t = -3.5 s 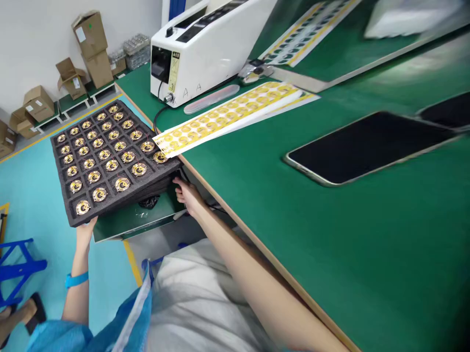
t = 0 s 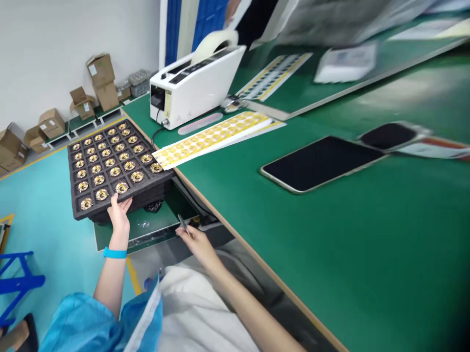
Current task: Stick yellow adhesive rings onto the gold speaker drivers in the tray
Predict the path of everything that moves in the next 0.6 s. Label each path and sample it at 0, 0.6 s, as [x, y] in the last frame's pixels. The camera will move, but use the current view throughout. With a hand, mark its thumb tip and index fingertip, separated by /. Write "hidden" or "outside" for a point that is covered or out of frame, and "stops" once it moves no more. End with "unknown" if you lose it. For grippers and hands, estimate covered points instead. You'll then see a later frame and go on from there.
metal tweezers: [183, 224] [203, 256]
right hand: [174, 228]/[173, 224] [194, 258]/[196, 266]

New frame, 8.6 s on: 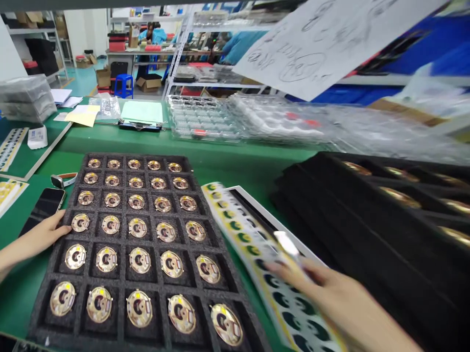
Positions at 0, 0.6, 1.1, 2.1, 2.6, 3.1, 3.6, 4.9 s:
metal tweezers: [291, 249] [155, 184] [156, 189] [139, 284] [148, 268] [173, 233] [177, 203] [158, 186]
white sheet of yellow adhesive rings: [261, 259] [141, 197] [126, 205] [126, 205] [126, 205] [126, 205] [131, 207] [132, 209]
left hand: [77, 226]/[79, 216] [96, 229]/[95, 203] [112, 219]/[109, 206] [104, 280]/[108, 289] [106, 304]/[89, 321] [109, 299]/[98, 314] [123, 266]/[137, 238] [122, 230]/[134, 213]
right hand: [259, 259]/[271, 269] [130, 195]/[142, 199] [144, 199]/[147, 208] [115, 308]/[110, 310] [128, 286]/[131, 296] [158, 232]/[160, 239] [158, 203]/[161, 207] [144, 189]/[146, 190]

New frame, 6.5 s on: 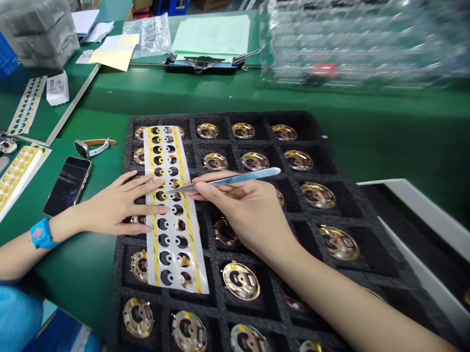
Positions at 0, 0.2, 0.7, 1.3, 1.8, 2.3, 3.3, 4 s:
metal tweezers: [226, 181] [223, 182] [232, 183] [229, 324] [207, 304] [208, 307] [204, 298] [204, 301]
yellow adhesive ring: hidden hidden [163, 197] [154, 328] [147, 318] stops
left hand: [149, 231]/[168, 211] [149, 232]/[168, 212] [150, 230]/[169, 212] [138, 258]/[144, 244] outside outside outside outside
right hand: [194, 184]/[194, 185] [191, 185]/[191, 185] [199, 183]/[202, 184] [185, 317]/[180, 327] [177, 306]/[168, 315] [173, 303]/[171, 312] stops

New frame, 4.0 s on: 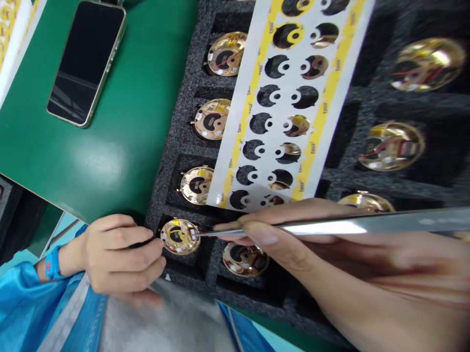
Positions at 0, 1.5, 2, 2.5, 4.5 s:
left hand: [164, 304]/[160, 264] [178, 311]/[179, 257] [180, 291]/[180, 255] [166, 282]/[181, 252] [178, 201]/[182, 197]

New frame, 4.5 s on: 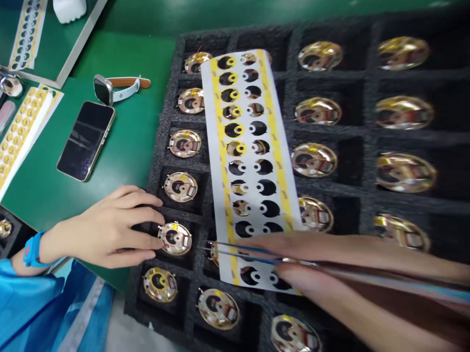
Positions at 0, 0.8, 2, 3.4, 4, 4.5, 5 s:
metal tweezers: [334, 269] [286, 261] outside [351, 266] [299, 275] [284, 278] [285, 280]
white sheet of yellow adhesive rings: [248, 164] [248, 164] [264, 167] [246, 158] stops
yellow adhesive ring: [236, 149] [236, 149] [236, 149] [192, 240] [172, 236] stops
left hand: [156, 255]/[162, 249] [152, 253]/[162, 251] [216, 199]/[246, 174] [173, 201]/[173, 195] [163, 265]/[146, 260] [163, 267]/[148, 260] [159, 267]/[150, 255]
right hand: [251, 255]/[243, 245] [199, 246]/[187, 241] [345, 152]/[336, 151] [261, 244]/[251, 254] [225, 249]/[222, 247] [227, 257]/[217, 250] [224, 256]/[212, 251]

